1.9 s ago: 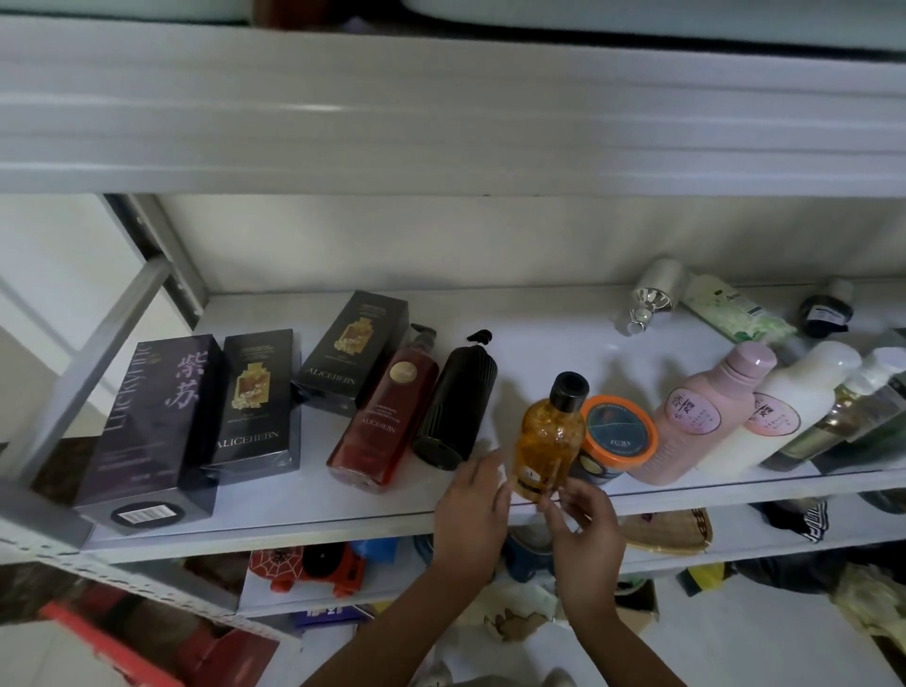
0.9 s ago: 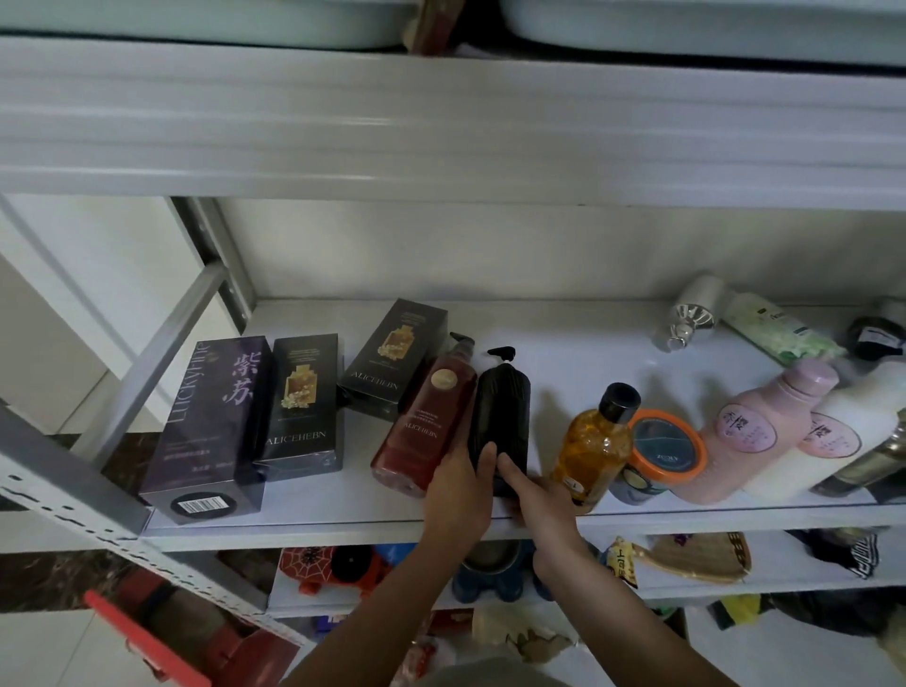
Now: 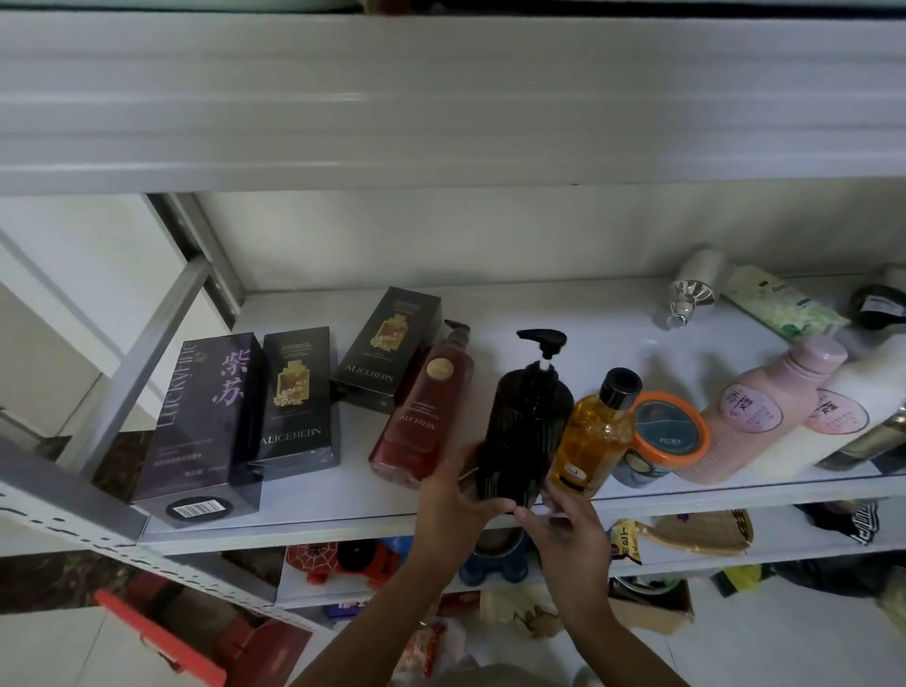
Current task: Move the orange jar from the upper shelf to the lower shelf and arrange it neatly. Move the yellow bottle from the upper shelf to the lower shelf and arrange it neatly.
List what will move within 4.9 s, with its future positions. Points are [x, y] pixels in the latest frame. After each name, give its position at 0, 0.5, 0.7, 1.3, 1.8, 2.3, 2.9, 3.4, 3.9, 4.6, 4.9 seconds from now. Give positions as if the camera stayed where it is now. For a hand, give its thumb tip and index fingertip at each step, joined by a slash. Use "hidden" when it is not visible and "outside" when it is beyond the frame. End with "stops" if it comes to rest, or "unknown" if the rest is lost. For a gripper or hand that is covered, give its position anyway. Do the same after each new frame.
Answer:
red pump bottle: [423, 411] [423, 411] [423, 411] [423, 404] [427, 419] [425, 423] [426, 408] [435, 422] [442, 426] stops
left hand: [517, 502]/[494, 445] [512, 496]/[494, 440] [511, 497]/[493, 442] [442, 468]/[437, 443] [416, 459]/[410, 461] [413, 483]/[402, 476] [423, 501]/[391, 446] [436, 491]/[404, 444] [441, 495]/[413, 450] [429, 498]/[407, 452] [265, 515]/[267, 504]
right hand: [518, 509]/[542, 474] [536, 506]/[544, 463] [537, 511]/[544, 469] [536, 522]/[524, 511] [429, 480]/[421, 482] [416, 501]/[421, 494] [422, 510]/[434, 459] [441, 512]/[463, 450] [459, 527]/[467, 473] [470, 541]/[465, 480] [447, 557]/[432, 536]

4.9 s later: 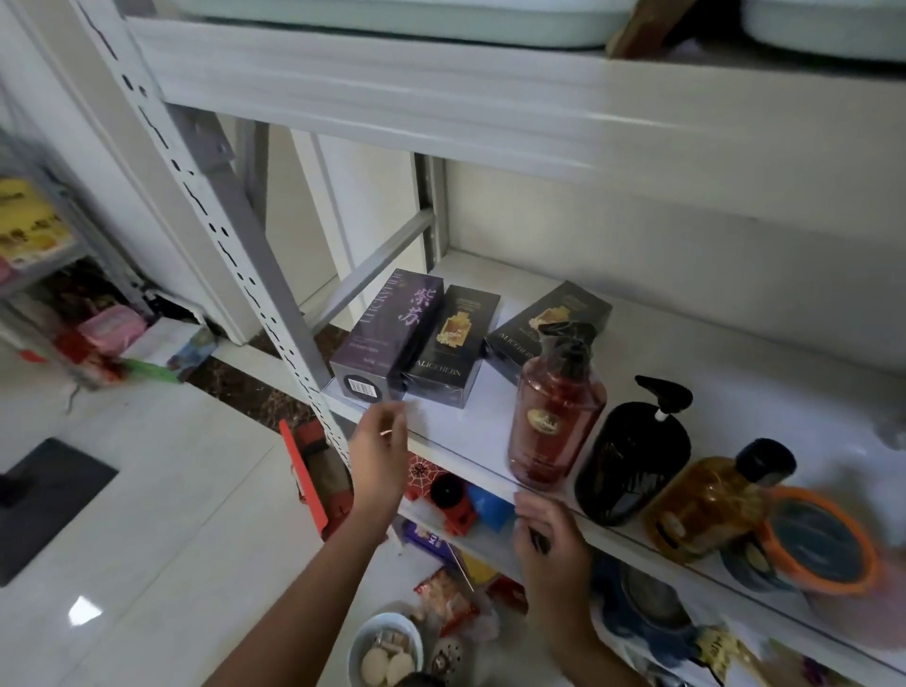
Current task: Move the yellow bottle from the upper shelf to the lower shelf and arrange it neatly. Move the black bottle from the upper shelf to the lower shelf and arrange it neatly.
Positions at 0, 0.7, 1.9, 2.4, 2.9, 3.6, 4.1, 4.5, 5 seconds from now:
black box with gold picture: [453, 343] [452, 340] [450, 352] [442, 360] [437, 378] [433, 370] [411, 358] [405, 360] [398, 357]
left hand: [400, 413]/[404, 407] [417, 373]/[422, 373] [400, 410]/[395, 379] [394, 417]/[391, 388] [391, 427]/[382, 418] [361, 367]/[350, 326] [393, 353]/[402, 294] [387, 359]/[398, 299] [328, 266]/[387, 279]
right hand: [516, 524]/[510, 497] [450, 378]/[455, 380] [435, 420]/[449, 393] [426, 424]/[437, 407] [419, 432]/[432, 419] [414, 421]/[442, 387] [407, 418]/[438, 387] [405, 422]/[433, 388] [468, 411]/[484, 387]

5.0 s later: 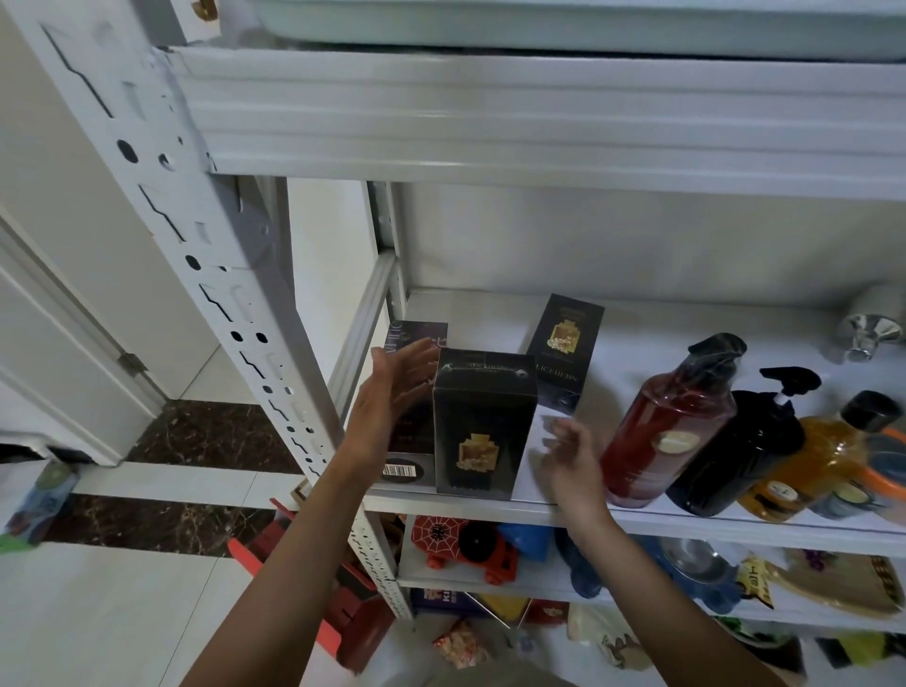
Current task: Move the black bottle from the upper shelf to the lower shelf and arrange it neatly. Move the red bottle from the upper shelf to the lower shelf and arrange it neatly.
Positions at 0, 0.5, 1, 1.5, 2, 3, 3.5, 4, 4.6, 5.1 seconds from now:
black box with gold picture: [562, 350] [562, 343] [533, 344] [516, 343] [547, 350] [555, 347] [543, 336] [566, 393] [564, 398] [567, 408]
left hand: [381, 344]/[435, 341] [413, 341]/[444, 346] [418, 341]/[445, 343] [416, 341]/[445, 344] [472, 277]/[476, 274] [548, 316]/[532, 274] [549, 332]/[538, 283] [538, 381]/[533, 302] [521, 365]/[527, 350] [529, 394]/[524, 343]
right hand: [539, 454]/[547, 423] [541, 357]/[578, 394] [538, 383]/[554, 390] [526, 395]/[546, 385] [535, 411]/[555, 395] [537, 409]/[555, 381] [556, 342]/[575, 246] [571, 367]/[553, 315] [567, 377]/[543, 323] [566, 389]/[541, 336]

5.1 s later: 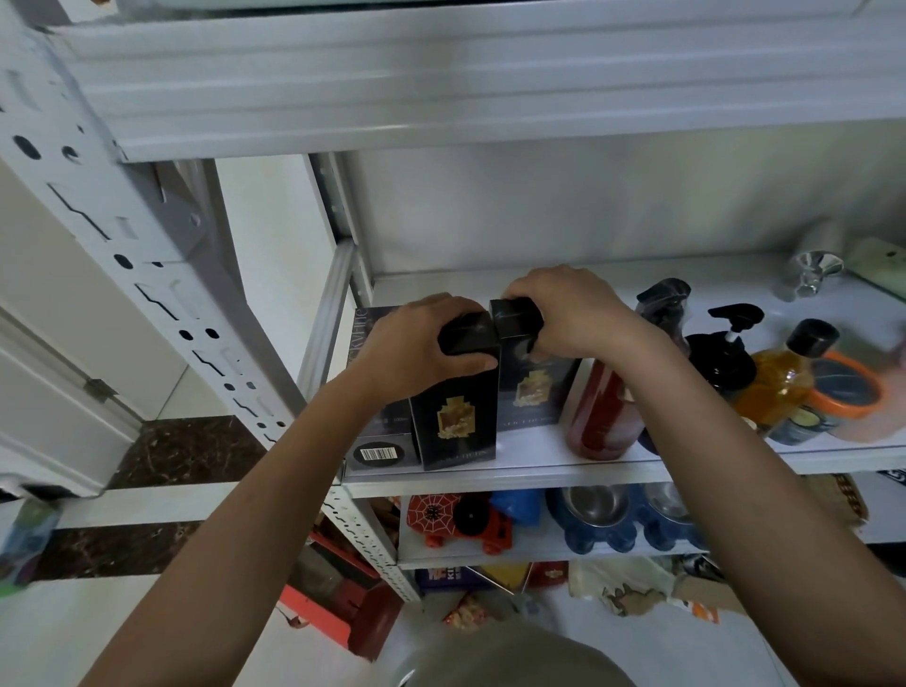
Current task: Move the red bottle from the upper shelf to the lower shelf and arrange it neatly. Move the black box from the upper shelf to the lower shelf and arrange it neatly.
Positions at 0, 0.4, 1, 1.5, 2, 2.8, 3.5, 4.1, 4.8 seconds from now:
black box with gold picture: [534, 371] [538, 389] [544, 405] [546, 408] [546, 406] [550, 391] stops
purple box: [379, 418] [379, 418] [379, 418] [379, 418] [379, 418] [379, 418] [367, 379] [360, 380] [356, 377]
left hand: [494, 361]/[485, 313] [498, 369]/[488, 317] [512, 383]/[500, 332] [519, 385]/[508, 333] [520, 380]/[506, 329] [391, 462]/[384, 419] [384, 472]/[378, 424] [381, 473]/[377, 441] [387, 469]/[379, 451]
right hand: [531, 352]/[501, 304] [530, 370]/[505, 314] [536, 386]/[510, 331] [537, 391]/[514, 331] [538, 383]/[512, 323] [380, 265]/[391, 269] [385, 326]/[387, 295] [386, 325]/[375, 299] [376, 322]/[341, 283]

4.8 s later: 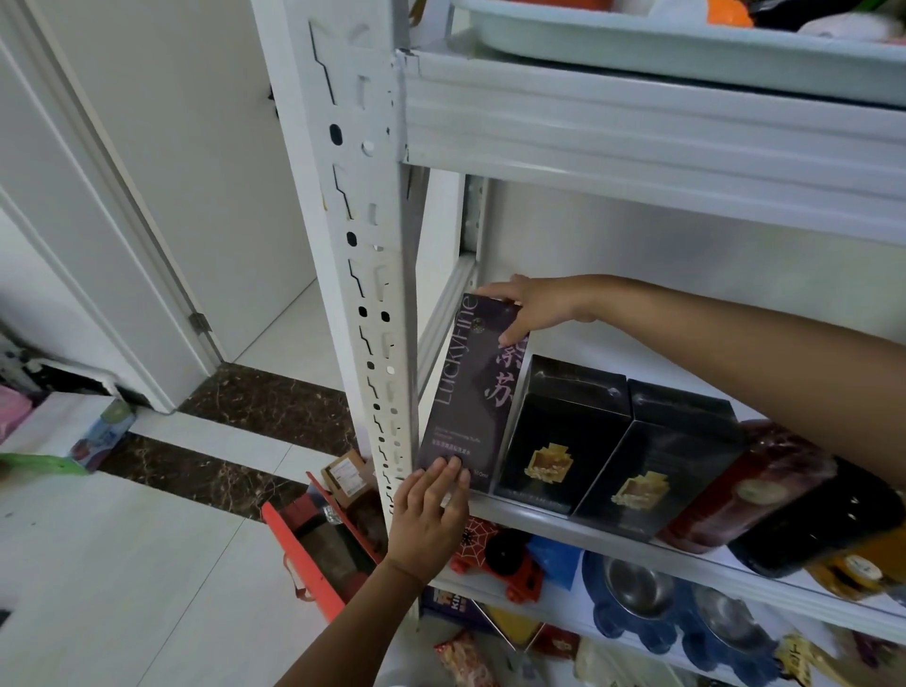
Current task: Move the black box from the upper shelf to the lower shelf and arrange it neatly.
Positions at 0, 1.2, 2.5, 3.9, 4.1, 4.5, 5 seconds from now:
purple box: [474, 390] [467, 410] [461, 381] stops
left hand: [465, 484]/[463, 464] [447, 564]/[462, 491] [579, 360]/[590, 301] outside outside outside outside
right hand: [498, 342]/[471, 296] [484, 406]/[446, 338] [542, 315]/[523, 285] outside outside outside outside

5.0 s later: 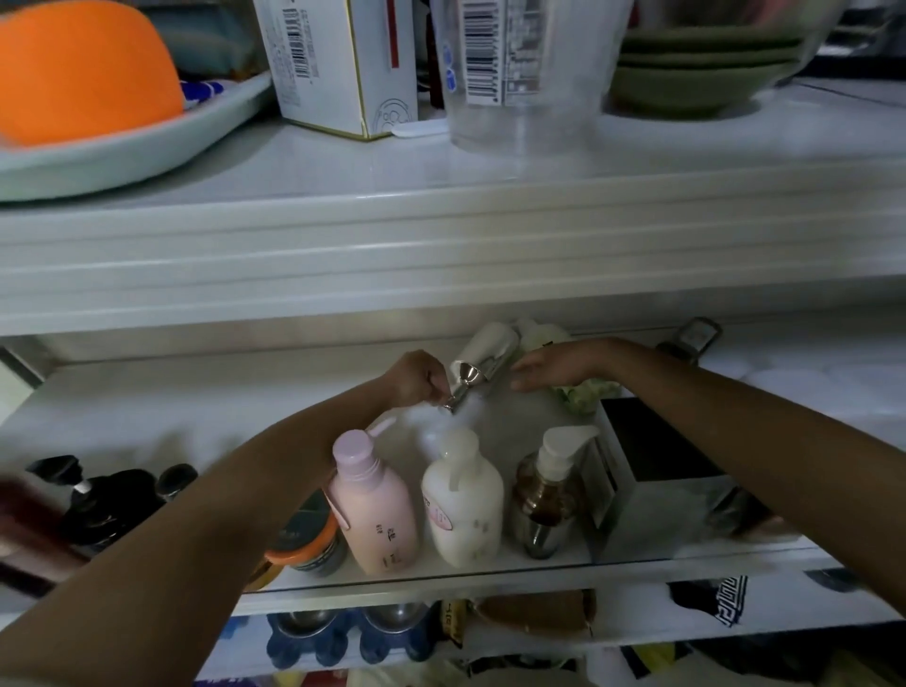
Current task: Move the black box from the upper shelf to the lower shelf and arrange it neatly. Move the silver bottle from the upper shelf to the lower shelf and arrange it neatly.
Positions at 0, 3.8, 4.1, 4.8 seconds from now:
silver pump bottle: [483, 357] outside outside outside
left hand: [424, 398]/[440, 400] outside outside outside

